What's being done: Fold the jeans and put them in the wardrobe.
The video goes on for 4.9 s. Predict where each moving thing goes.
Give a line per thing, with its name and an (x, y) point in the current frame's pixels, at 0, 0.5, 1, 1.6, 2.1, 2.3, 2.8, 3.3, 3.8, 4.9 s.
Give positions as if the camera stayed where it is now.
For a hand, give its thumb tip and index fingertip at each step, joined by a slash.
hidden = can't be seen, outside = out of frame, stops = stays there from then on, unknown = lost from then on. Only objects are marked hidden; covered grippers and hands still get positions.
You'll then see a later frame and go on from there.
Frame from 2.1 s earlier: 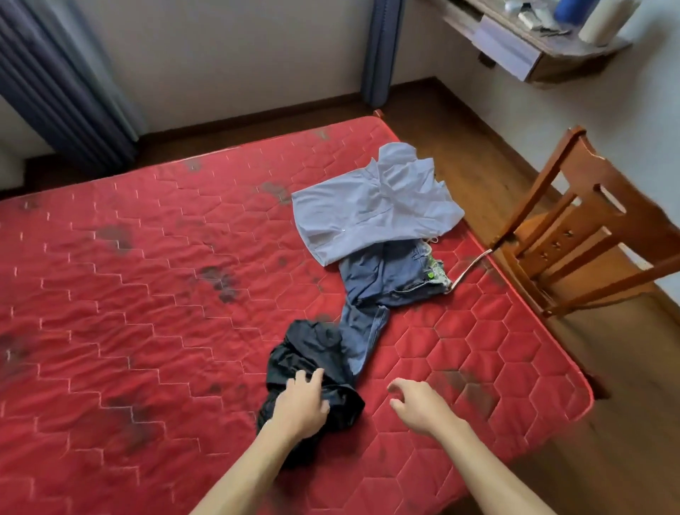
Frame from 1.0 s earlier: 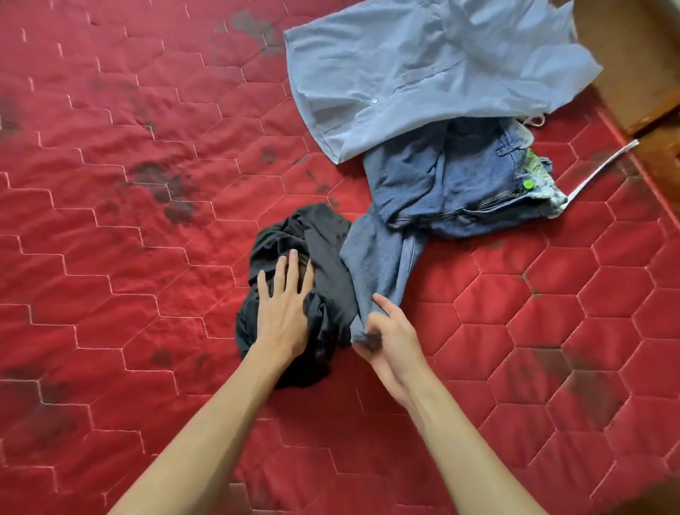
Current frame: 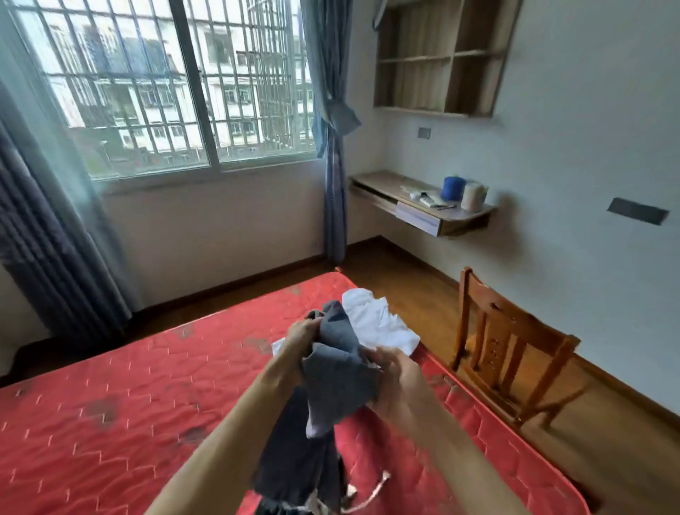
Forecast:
blue jeans: (324, 393) (312, 338) (267, 325) (264, 378) (222, 356) (204, 359) (98, 432) outside (107, 460) outside
left hand: (331, 321)/(328, 324) (245, 274)/(253, 287) (103, 291)/(137, 367) (233, 361)/(241, 353) (188, 298)/(218, 284) (140, 282)/(177, 271) outside outside outside outside
right hand: (373, 357)/(352, 355) (281, 422)/(338, 397) (304, 347)/(300, 353) (273, 406)/(245, 397) (298, 329)/(313, 293) (257, 349)/(283, 299) (149, 421)/(159, 345) (138, 335)/(122, 346) (144, 303)/(207, 304) outside/(3, 236)

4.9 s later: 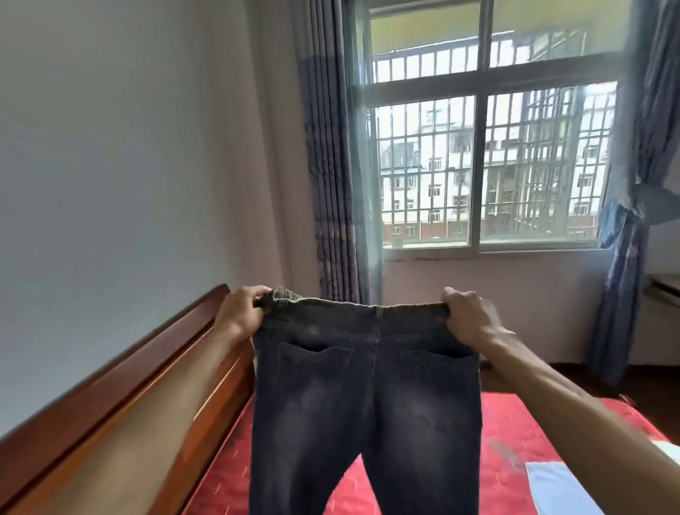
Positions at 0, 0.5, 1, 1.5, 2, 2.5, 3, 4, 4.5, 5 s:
blue jeans: (367, 409) (340, 341) outside outside outside outside outside outside outside outside
left hand: (267, 311)/(279, 298) (213, 271)/(228, 257) outside outside outside outside outside outside outside outside
right hand: (443, 318)/(450, 311) (432, 280)/(426, 261) outside outside outside outside outside outside outside outside

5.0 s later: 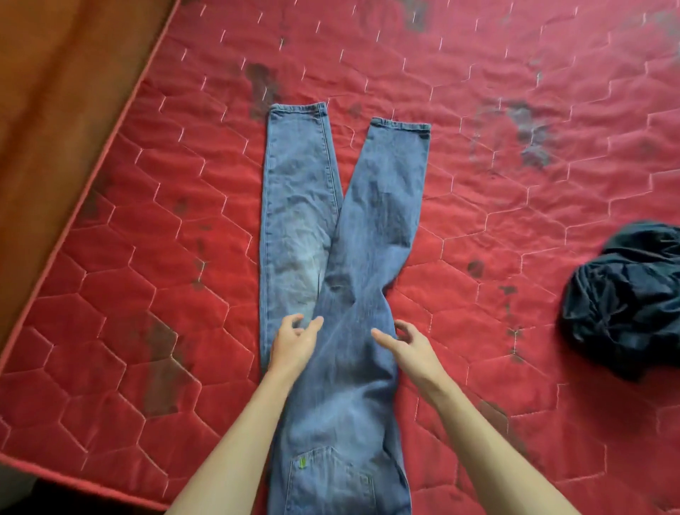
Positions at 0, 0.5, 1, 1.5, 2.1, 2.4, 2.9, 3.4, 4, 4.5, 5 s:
blue jeans: (340, 319) (341, 248) (316, 201) (307, 206) (304, 248) (311, 257) (304, 224) (306, 243) (318, 301) (328, 348) (325, 370)
left hand: (321, 317)/(306, 316) (363, 229)/(368, 243) (312, 130)/(322, 138) (275, 110)/(276, 114) (269, 199)/(263, 192) (270, 180)/(256, 192) (275, 146)/(267, 143) (272, 192)/(259, 191) (291, 365)/(284, 373) (283, 400)/(266, 428) (274, 493)/(265, 512)
right hand: (371, 334)/(382, 326) (383, 209)/(388, 212) (329, 135)/(328, 135) (313, 130)/(317, 125) (328, 210)/(321, 203) (319, 193)/(336, 193) (318, 148)/(317, 152) (334, 195)/(337, 194) (359, 379)/(372, 391) (424, 417)/(421, 410) outside

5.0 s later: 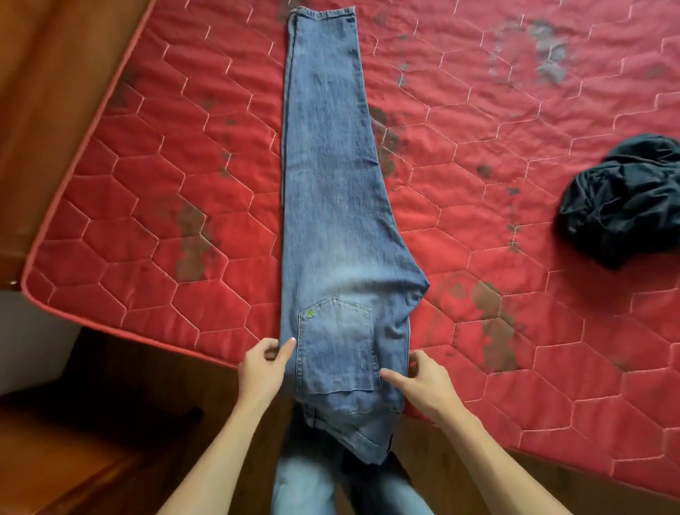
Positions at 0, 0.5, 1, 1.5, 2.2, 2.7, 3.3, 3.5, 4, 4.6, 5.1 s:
blue jeans: (342, 244) (343, 263) (330, 318) (326, 317) (333, 232) (331, 225) (330, 228) (331, 227) (331, 226) (318, 205) (316, 130)
left hand: (295, 340)/(285, 357) (311, 390)/(300, 382) (284, 453)/(266, 408) (272, 456)/(286, 406) (304, 299)/(300, 295) (293, 290)/(280, 307) (310, 321)/(298, 290) (332, 340)/(332, 306) (284, 328)/(255, 316) (235, 266)/(264, 260) (245, 139)/(253, 150)
right hand: (382, 370)/(400, 367) (387, 396)/(400, 396) (381, 465)/(406, 413) (397, 450)/(383, 416) (374, 311)/(381, 295) (379, 307)/(382, 291) (401, 331)/(407, 305) (347, 330)/(349, 300) (388, 342)/(401, 334) (396, 275)/(382, 259) (391, 82)/(380, 132)

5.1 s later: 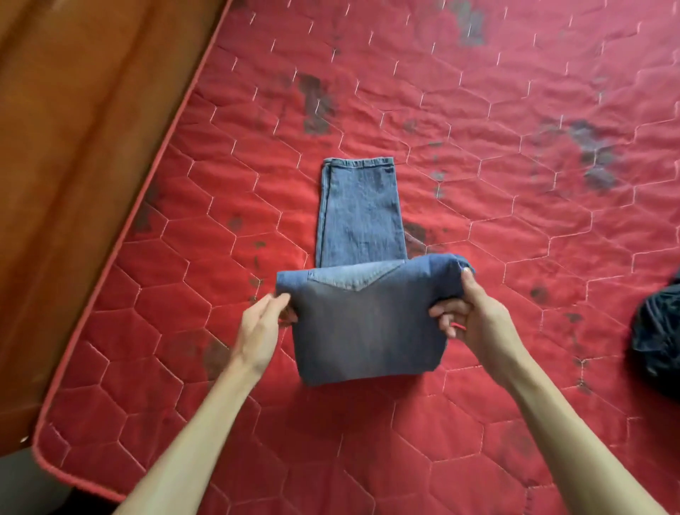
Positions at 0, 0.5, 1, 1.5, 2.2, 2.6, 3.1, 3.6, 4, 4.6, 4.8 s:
blue jeans: (367, 297) (368, 299) (373, 383) (375, 300) (372, 270) (371, 271) (368, 287) (375, 311) (399, 217) hidden hidden
left hand: (284, 298)/(294, 312) (341, 334)/(319, 336) (326, 402)/(303, 414) (290, 254)/(316, 271) (373, 278)/(373, 247) (346, 272)/(308, 256) (345, 296)/(338, 299) (354, 328)/(349, 317) (320, 255)/(333, 250) unknown
right hand: (460, 268)/(438, 295) (408, 314)/(413, 321) (414, 404)/(433, 406) (466, 267)/(440, 290) (383, 285)/(396, 252) (422, 300)/(446, 275) (389, 294)/(407, 286) (402, 318)/(396, 310) (490, 248)/(455, 210) unknown

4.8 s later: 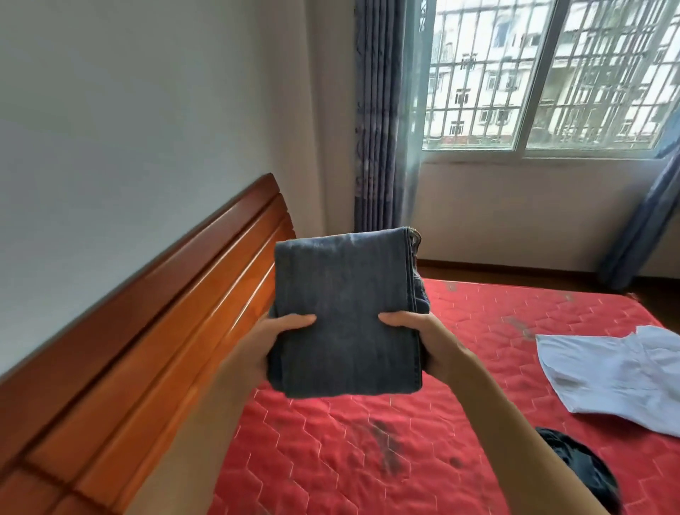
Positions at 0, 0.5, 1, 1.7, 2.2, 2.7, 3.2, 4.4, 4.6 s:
blue jeans: (346, 313) (284, 315) outside hidden hidden hidden hidden hidden hidden
left hand: (323, 318)/(313, 300) (256, 322)/(232, 305) outside unknown
right hand: (380, 323)/(373, 308) (324, 320)/(317, 302) (141, 487)/(142, 473) unknown

